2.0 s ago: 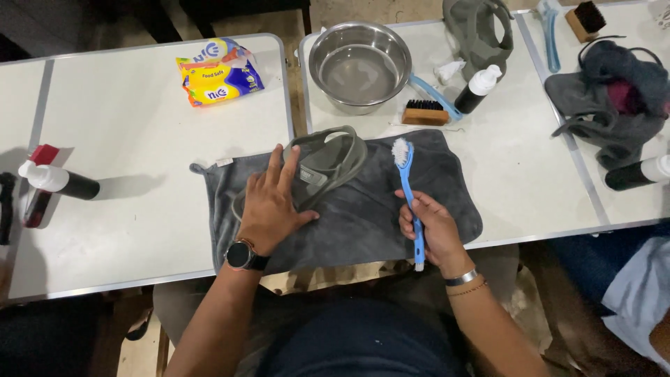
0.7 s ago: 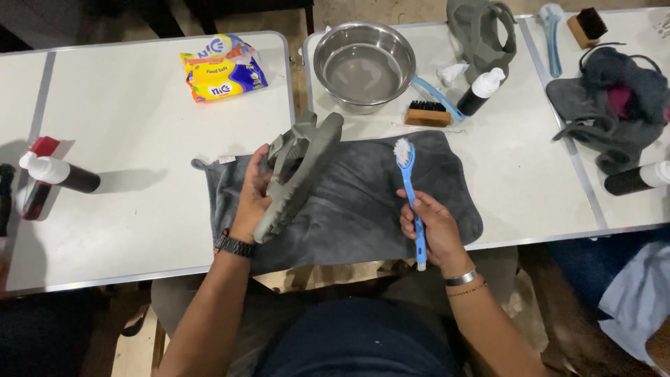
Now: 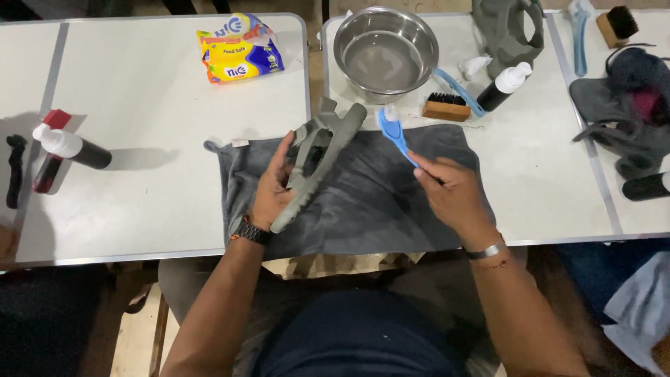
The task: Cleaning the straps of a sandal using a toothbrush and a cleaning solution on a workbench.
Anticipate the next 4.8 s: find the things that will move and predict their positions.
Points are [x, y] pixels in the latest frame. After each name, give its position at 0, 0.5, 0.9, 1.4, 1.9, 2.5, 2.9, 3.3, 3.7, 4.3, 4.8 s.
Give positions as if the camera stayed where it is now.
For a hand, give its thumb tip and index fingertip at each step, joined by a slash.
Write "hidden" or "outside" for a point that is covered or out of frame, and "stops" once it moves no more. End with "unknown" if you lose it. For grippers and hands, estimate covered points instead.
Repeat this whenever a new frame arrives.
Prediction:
blue brush with white bristles: [416, 162] [365, 196] [406, 145] [360, 210] [374, 179] [400, 149] [364, 189] [370, 176] [374, 158] [353, 190] [340, 221]
left hand: [299, 190]/[283, 136] [299, 189]/[287, 135] [307, 183]/[290, 133] [307, 181]/[290, 131] [308, 181]/[290, 132] [311, 182]/[290, 132] [309, 182]/[289, 130] [306, 186]/[288, 134] [306, 183]/[288, 131] [307, 186]/[288, 134] [314, 187]/[286, 124]
right hand: [416, 171]/[410, 155] [375, 204]/[357, 192] [402, 154]/[392, 143] [370, 214]/[355, 206] [378, 189]/[365, 179] [396, 161]/[385, 149] [370, 193]/[358, 191] [375, 185]/[363, 176] [376, 169]/[365, 160] [360, 194]/[347, 186] [351, 221]/[336, 217]

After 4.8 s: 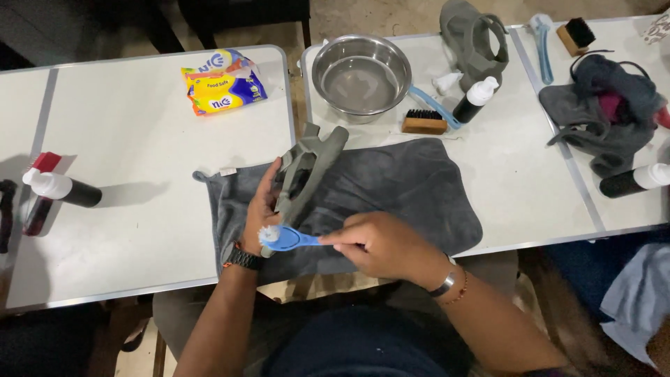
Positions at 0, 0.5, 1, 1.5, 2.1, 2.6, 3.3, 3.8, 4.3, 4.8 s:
blue brush with white bristles: [327, 242] [349, 189] [373, 156] [352, 190] [332, 218] [323, 237] [320, 246] [343, 196] [373, 147] [327, 227]
left hand: [301, 209]/[270, 151] [297, 206]/[275, 159] [298, 204]/[274, 157] [292, 207]/[273, 157] [296, 207]/[274, 157] [292, 207]/[273, 153] [293, 204]/[274, 156] [293, 210]/[274, 157] [287, 213]/[275, 156] [295, 204]/[275, 158]
right hand: [338, 241]/[323, 238] [353, 196]/[342, 188] [371, 165]/[360, 155] [353, 202]/[342, 193] [341, 220]/[329, 215] [332, 235]/[318, 231] [330, 243]/[317, 238] [349, 205]/[334, 196] [373, 156]/[361, 145] [337, 230]/[322, 224]

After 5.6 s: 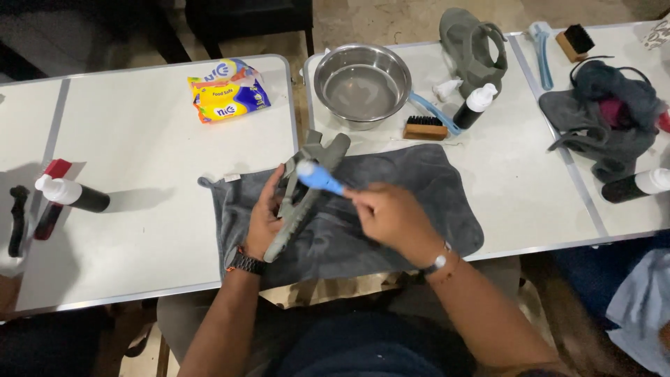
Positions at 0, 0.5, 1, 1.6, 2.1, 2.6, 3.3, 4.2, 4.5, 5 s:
olive green sandal: [307, 192] [307, 190] [305, 190] [307, 190] [308, 187] [303, 193] [326, 207] stops
blue brush with white bristles: [353, 195] [331, 248] [368, 167] [378, 151] [336, 228] [395, 190] [417, 191] [407, 200] [409, 192] [412, 186]
left hand: [298, 211]/[277, 162] [298, 203]/[279, 157] [294, 211]/[277, 161] [299, 213]/[278, 166] [291, 207]/[275, 160] [290, 205]/[282, 174] [315, 221]/[311, 189] stops
right hand: [354, 207]/[342, 199] [340, 251]/[327, 245] [365, 178]/[355, 169] [379, 162]/[368, 152] [344, 229]/[331, 226] [391, 196]/[390, 175] [416, 202]/[421, 175] [399, 200]/[401, 209] [402, 192]/[402, 204] [404, 188]/[408, 204]

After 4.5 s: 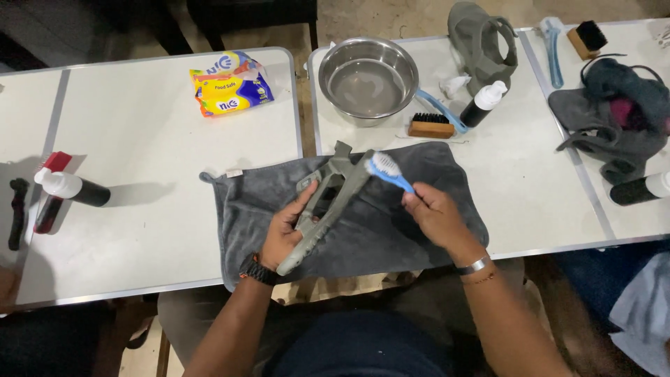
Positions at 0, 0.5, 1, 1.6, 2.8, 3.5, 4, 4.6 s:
blue brush with white bristles: [414, 193] [417, 187] [418, 185] [414, 198] [413, 179] [396, 210] [381, 230] [372, 238]
right hand: [406, 192]/[406, 205] [408, 188]/[412, 205] [409, 190]/[415, 205] [406, 196]/[413, 210] [402, 183]/[410, 199] [384, 211]/[399, 227] [374, 227]/[388, 242] [368, 238]/[381, 252]

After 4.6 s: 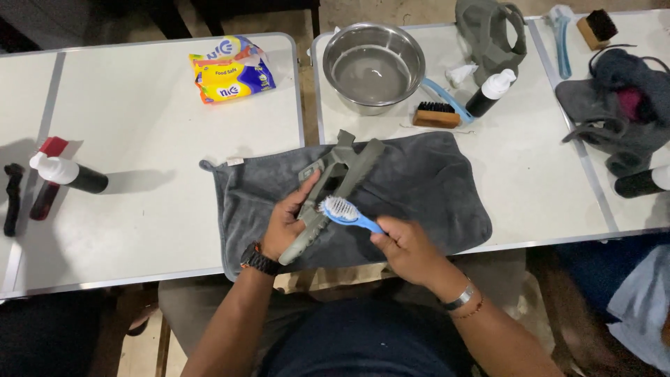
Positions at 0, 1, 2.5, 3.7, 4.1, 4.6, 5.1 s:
blue brush with white bristles: [377, 229] [374, 234] [369, 232] [355, 254] [369, 228] [368, 231] [364, 237]
right hand: [372, 229]/[385, 244] [368, 236]/[378, 254] [362, 238]/[369, 253] [348, 251]/[358, 270] [362, 234]/[369, 247] [361, 235]/[369, 250] [355, 242]/[365, 257]

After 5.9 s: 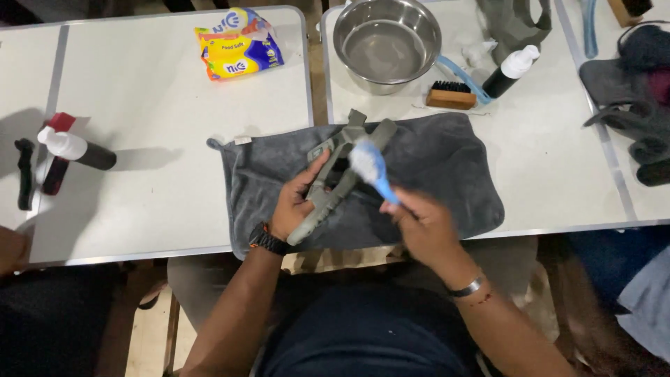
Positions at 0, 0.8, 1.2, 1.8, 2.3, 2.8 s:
blue brush with white bristles: [394, 200] [366, 218] [375, 200] [467, 160] [512, 165] [530, 166]
right hand: [388, 209]/[386, 205] [387, 222]/[360, 212] [395, 214]/[368, 197] [465, 166]/[457, 148] [515, 165]/[512, 156] [457, 196]/[466, 197]

